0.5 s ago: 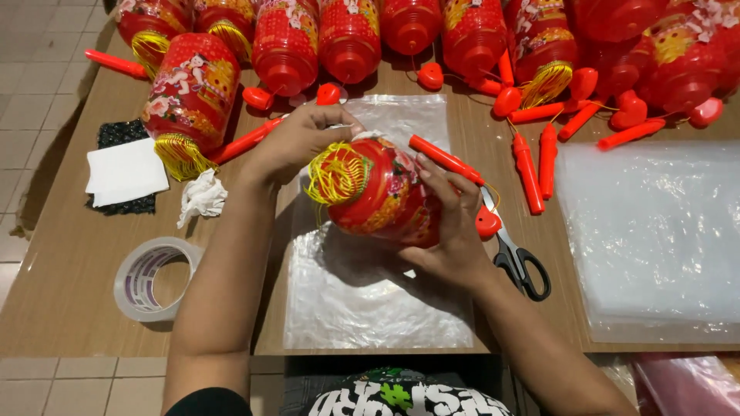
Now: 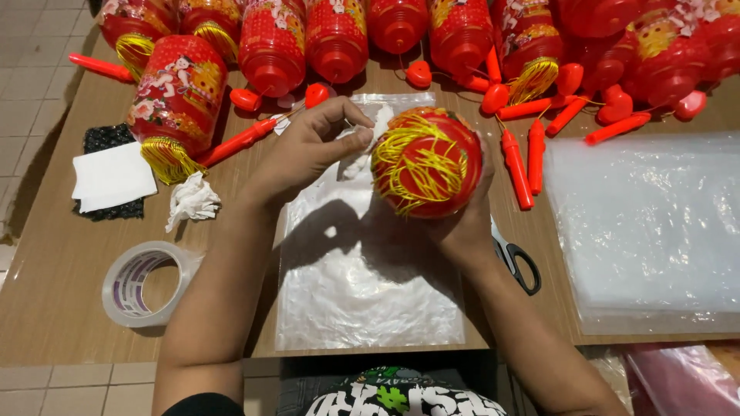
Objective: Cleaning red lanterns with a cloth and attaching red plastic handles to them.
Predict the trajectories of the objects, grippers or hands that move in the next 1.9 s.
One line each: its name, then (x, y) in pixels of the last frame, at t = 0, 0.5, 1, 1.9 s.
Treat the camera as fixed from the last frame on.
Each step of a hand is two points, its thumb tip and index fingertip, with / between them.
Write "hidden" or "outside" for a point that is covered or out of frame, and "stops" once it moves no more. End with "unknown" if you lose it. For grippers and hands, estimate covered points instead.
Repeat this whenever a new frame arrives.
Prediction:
red lantern with yellow tassel: (425, 163) (442, 153) (423, 160) (422, 146)
white wiping cloth: (365, 144) (390, 152) (484, 272) (445, 186)
left hand: (375, 135)/(376, 127) (395, 177)/(394, 154) (458, 269)/(473, 266) (433, 208)/(437, 188)
right hand: (399, 204)/(476, 132) (404, 191)/(483, 127) (423, 184)/(475, 134) (417, 182)/(476, 130)

